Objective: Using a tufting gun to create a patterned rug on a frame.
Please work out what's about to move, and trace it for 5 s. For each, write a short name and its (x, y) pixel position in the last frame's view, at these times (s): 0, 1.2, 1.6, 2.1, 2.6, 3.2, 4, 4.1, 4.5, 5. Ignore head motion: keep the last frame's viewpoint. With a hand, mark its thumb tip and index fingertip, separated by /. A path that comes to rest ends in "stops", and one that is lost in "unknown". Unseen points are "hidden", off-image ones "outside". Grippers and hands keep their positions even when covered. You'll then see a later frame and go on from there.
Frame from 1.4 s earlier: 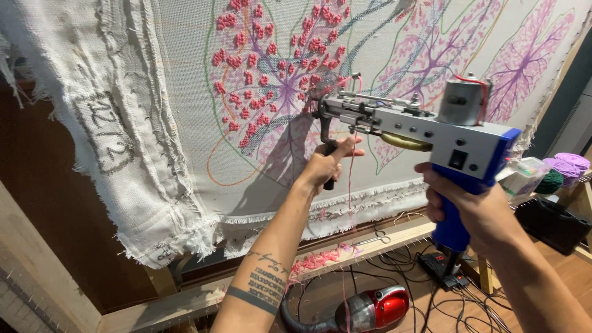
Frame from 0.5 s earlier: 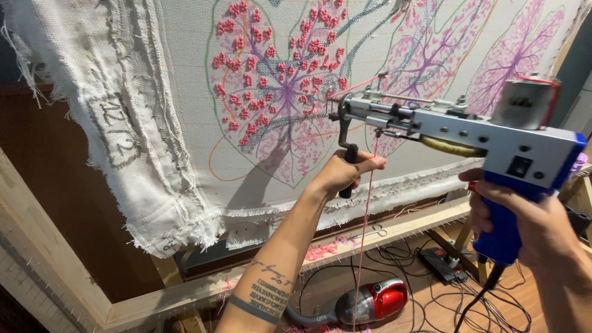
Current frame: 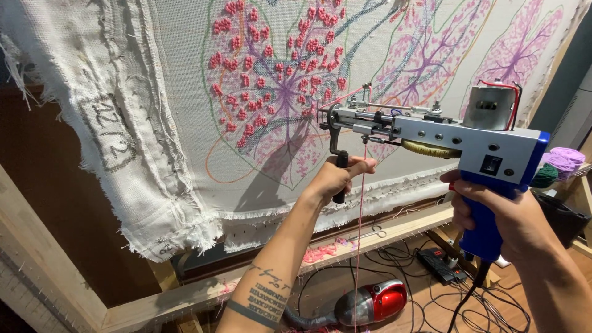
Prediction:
blue and silver tufting gun: (465, 144) (411, 128) (448, 136) (484, 141) (458, 139) (414, 131) (437, 131) (452, 133) (484, 146) (455, 142)
left hand: (373, 163)/(371, 167) (344, 138)/(347, 140) (360, 151)/(368, 146) (377, 164)/(376, 169) (370, 167)/(369, 168) (352, 145)/(352, 153) (356, 142)/(361, 147) (362, 146)/(367, 150) (380, 173)/(374, 178) (372, 171)/(368, 172)
right hand: (459, 187)/(447, 182) (397, 166)/(398, 164) (434, 176)/(427, 168) (472, 187)/(457, 175) (448, 183)/(439, 177) (401, 171)/(403, 170) (427, 171)/(417, 163) (442, 175)/(431, 165) (475, 190)/(457, 176) (447, 182)/(436, 176)

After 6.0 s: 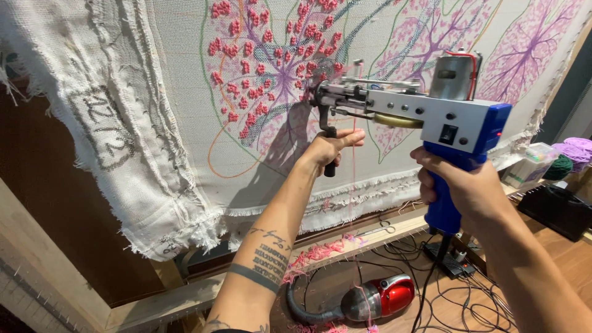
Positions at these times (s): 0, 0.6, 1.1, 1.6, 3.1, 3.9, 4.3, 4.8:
blue and silver tufting gun: (433, 117) (497, 134) (485, 145) (513, 163) (494, 167) (473, 138) (441, 129) (433, 121)
left hand: (361, 135)/(360, 136) (387, 155)/(388, 159) (384, 173)/(381, 173) (322, 107)/(309, 98) (379, 167)/(385, 155) (375, 151)/(380, 153) (368, 138)/(368, 145) (364, 130)/(364, 138)
right hand: (423, 159)/(418, 158) (487, 183)/(470, 169) (482, 192)/(463, 183) (503, 203)/(482, 193) (489, 214)/(477, 203) (464, 190)/(449, 182) (433, 177)/(426, 171) (423, 167)/(420, 162)

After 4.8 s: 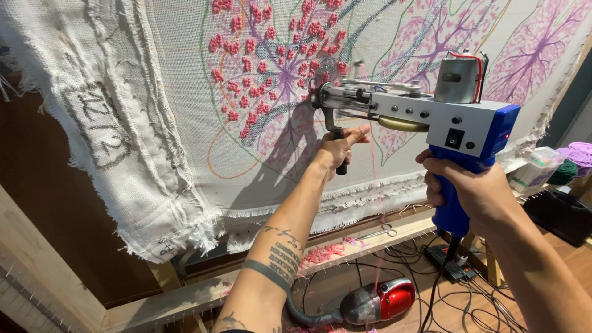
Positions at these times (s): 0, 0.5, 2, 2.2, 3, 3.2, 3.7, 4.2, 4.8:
blue and silver tufting gun: (438, 119) (495, 124) (442, 123) (443, 118) (535, 138) (525, 136) (542, 142) (509, 154) (498, 146)
left hand: (367, 128)/(367, 136) (377, 142)/(391, 139) (372, 133)/(370, 141) (371, 130)/(370, 134) (404, 155)/(408, 160) (402, 159)/(404, 164) (407, 156)/(406, 162) (402, 161)/(402, 166) (395, 151)/(397, 159)
right hand: (428, 166)/(425, 161) (488, 177)/(465, 165) (437, 171)/(429, 167) (437, 165)/(430, 162) (528, 193)/(498, 176) (520, 192)/(493, 176) (535, 198)/(501, 177) (506, 205)/(486, 196) (494, 196)/(469, 184)

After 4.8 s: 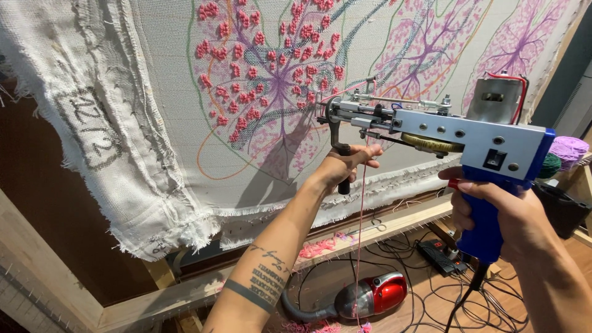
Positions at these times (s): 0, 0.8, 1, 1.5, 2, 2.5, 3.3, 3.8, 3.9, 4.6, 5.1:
blue and silver tufting gun: (470, 139) (418, 112) (421, 113) (407, 114) (402, 120) (472, 138) (478, 163) (482, 156) (487, 156) (498, 159) (490, 163)
left hand: (376, 146)/(379, 155) (353, 124)/(353, 133) (355, 123)/(355, 133) (351, 120)/(351, 130) (341, 123)/(344, 132) (366, 146)/(374, 151) (323, 107)/(317, 88) (319, 97)/(320, 99) (315, 96)/(316, 95) (338, 120)/(333, 120) (372, 142)/(355, 142)
right hand: (465, 186)/(444, 176) (410, 157)/(406, 153) (412, 158)/(403, 150) (404, 156)/(408, 147) (414, 161)/(410, 126) (465, 185)/(454, 155) (473, 204)/(459, 188) (479, 199)/(475, 167) (478, 198)/(460, 173) (488, 203)/(470, 177) (481, 205)/(462, 184)

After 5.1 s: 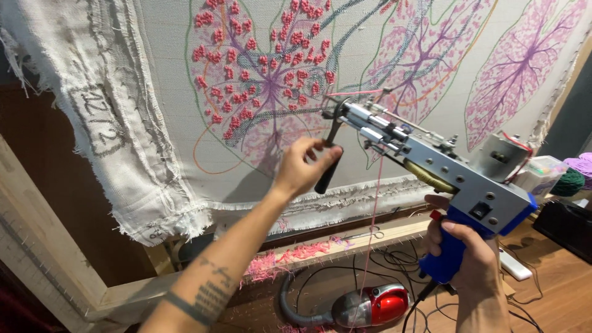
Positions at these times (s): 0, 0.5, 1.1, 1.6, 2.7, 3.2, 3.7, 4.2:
blue and silver tufting gun: (462, 181) (416, 204) (415, 207) (411, 206) (409, 207) (412, 207) (414, 205) (424, 209)
left hand: (338, 152)/(331, 151) (323, 205)/(328, 195) (311, 198)/(322, 198) (310, 202)/(319, 201) (310, 207)/(316, 210) (313, 212)/(315, 212) (306, 194)/(319, 206) (321, 193)/(330, 201)
right hand: (448, 226)/(434, 201) (423, 250)/(418, 239) (420, 250)/(403, 223) (412, 246)/(385, 221) (414, 251)/(391, 219) (417, 252)/(396, 217) (416, 249)/(403, 226) (420, 243)/(409, 238)

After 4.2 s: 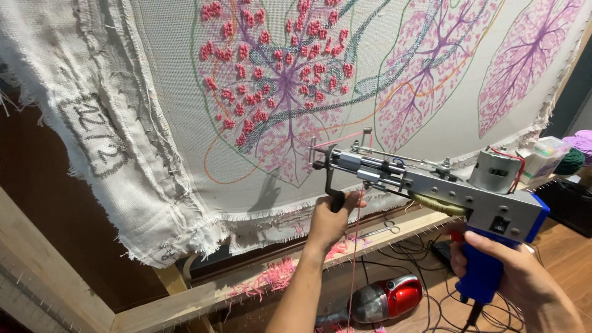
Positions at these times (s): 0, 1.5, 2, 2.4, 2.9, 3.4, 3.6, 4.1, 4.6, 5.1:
blue and silver tufting gun: (474, 203) (445, 155) (406, 147) (433, 141) (500, 157) (479, 159) (474, 158) (422, 148) (414, 139) (463, 146)
left hand: (357, 193)/(362, 199) (345, 151)/(351, 159) (330, 138)/(340, 144) (337, 146)/(348, 143) (375, 168)/(376, 172) (371, 180)/(370, 185) (370, 180)/(367, 184) (354, 159)/(352, 163) (346, 148)/(347, 146) (359, 159)/(368, 147)
right hand: (470, 237)/(453, 232) (433, 202)/(422, 193) (395, 188)/(394, 184) (419, 190)/(415, 176) (485, 213)/(466, 194) (471, 214)/(456, 201) (466, 212)/(451, 199) (408, 198)/(402, 189) (400, 187)/(396, 181) (451, 198)/(436, 184)

